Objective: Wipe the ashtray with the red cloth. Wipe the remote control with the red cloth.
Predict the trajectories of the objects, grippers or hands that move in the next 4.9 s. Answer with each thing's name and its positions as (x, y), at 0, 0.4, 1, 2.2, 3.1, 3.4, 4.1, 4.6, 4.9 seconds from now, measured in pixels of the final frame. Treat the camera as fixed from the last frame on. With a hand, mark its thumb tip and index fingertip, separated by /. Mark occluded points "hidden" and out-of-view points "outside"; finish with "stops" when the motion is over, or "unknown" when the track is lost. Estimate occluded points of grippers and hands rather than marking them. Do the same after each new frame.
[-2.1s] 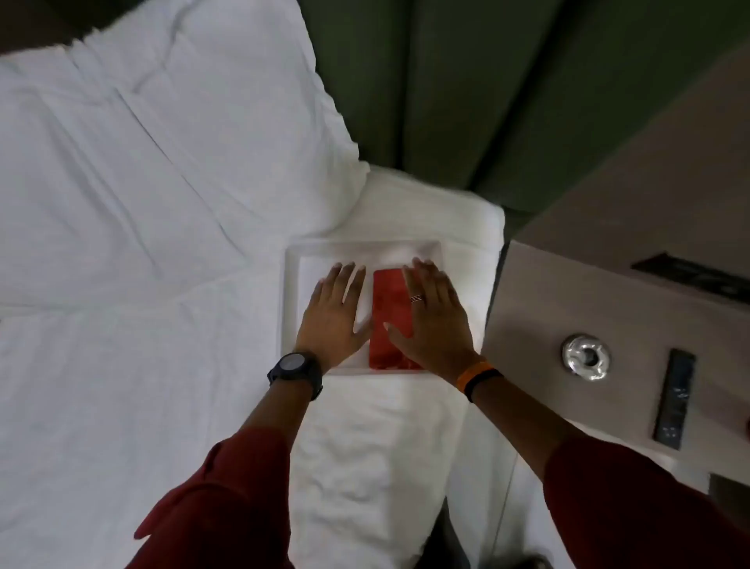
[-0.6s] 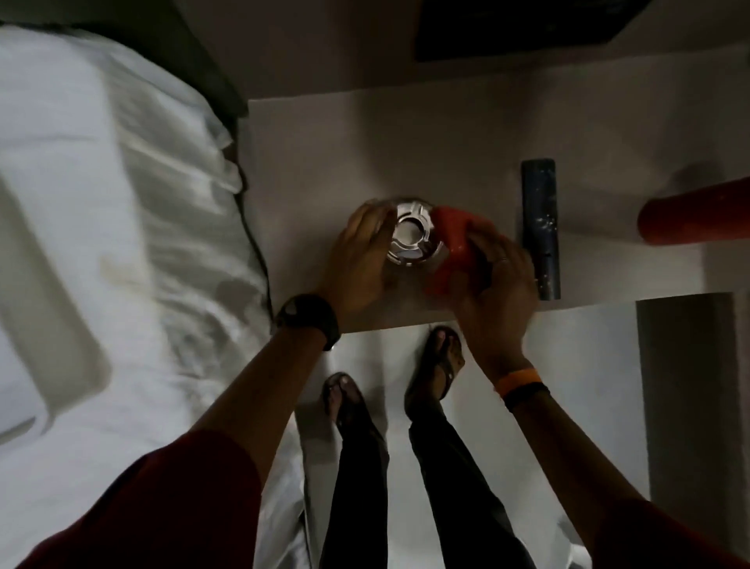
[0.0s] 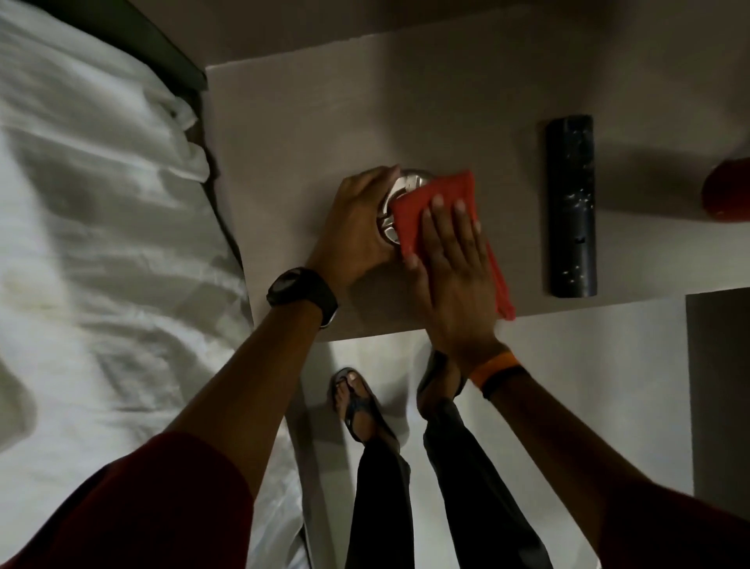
red cloth: (451, 235) (454, 272) (450, 249) (475, 265) (639, 299) (616, 244) (586, 164) (643, 155) (622, 276)
black remote control: (571, 206) (571, 206) (571, 206) (571, 206) (571, 206) (578, 183) (556, 233) (568, 211) (557, 189)
left hand: (417, 237)/(394, 176) (417, 255)/(370, 195) (399, 254)/(384, 183) (422, 266)/(396, 195) (519, 265)/(502, 216) (554, 198)/(551, 197) (555, 206)/(568, 217) (546, 194)/(582, 206) (549, 179)/(590, 201)
right hand: (413, 245)/(430, 202) (425, 283)/(447, 241) (414, 278)/(421, 232) (436, 274)/(450, 230) (679, 285)/(703, 245) (572, 265)/(584, 223) (581, 150)/(587, 108) (683, 114)/(668, 98) (642, 275)/(613, 236)

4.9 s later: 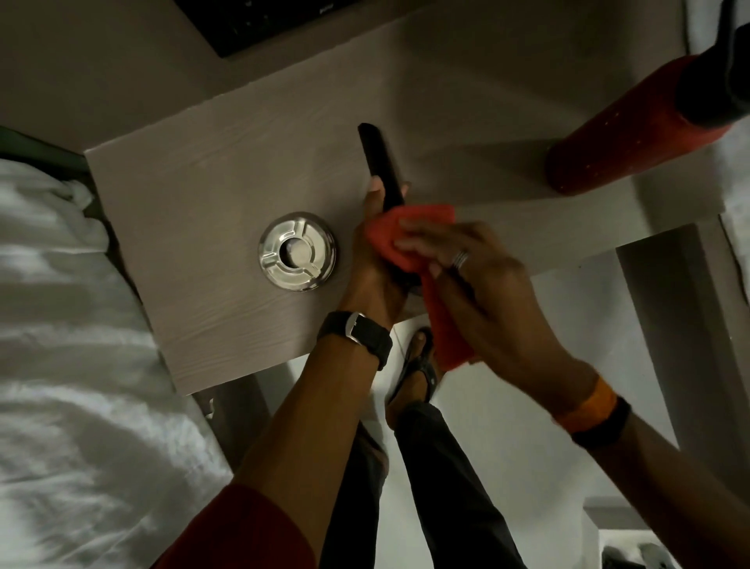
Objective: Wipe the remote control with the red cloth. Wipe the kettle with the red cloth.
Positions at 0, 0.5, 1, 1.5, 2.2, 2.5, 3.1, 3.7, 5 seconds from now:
red cloth: (428, 270) (511, 344) (599, 315) (709, 131) (602, 85) (636, 110) (657, 115) (672, 89) (591, 232)
black remote control: (387, 199) (396, 227) (406, 207) (409, 230) stops
red bottle with black lid: (650, 123) (650, 123) (650, 123) (562, 97) (515, 120) (554, 118) (581, 93) (566, 76) (533, 82)
left hand: (379, 192)/(423, 203) (417, 214)/(403, 221) (451, 199)/(380, 191) outside/(716, 7) (567, 109)/(544, 63) (608, 31)/(592, 36) (681, 45)/outside outside (674, 8)/outside
right hand: (436, 267)/(406, 237) (545, 307)/(532, 287) (644, 287)/(638, 259) outside (641, 47)/(616, 52) (686, 57)/(647, 69) (703, 79)/(676, 66) (683, 84)/(684, 52) (572, 283)/(561, 272)

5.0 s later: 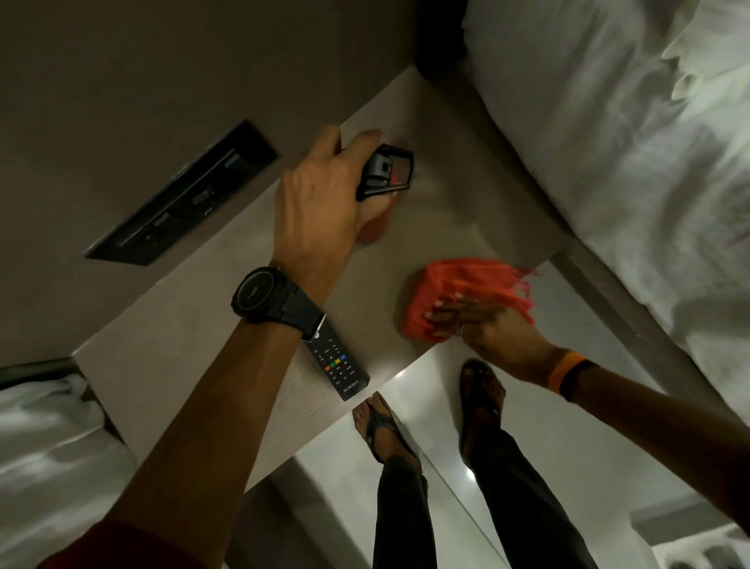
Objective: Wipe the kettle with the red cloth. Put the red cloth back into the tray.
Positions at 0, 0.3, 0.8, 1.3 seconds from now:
red cloth: (465, 294) (470, 334) (404, 369) outside
red bottle with black lid: (377, 199) (404, 208) (411, 195) (411, 195)
left hand: (388, 185)/(374, 129) (417, 200)/(402, 136) (392, 335)/(398, 325) outside
right hand: (467, 340)/(453, 334) (481, 343)/(456, 339) (424, 379)/(400, 352) outside

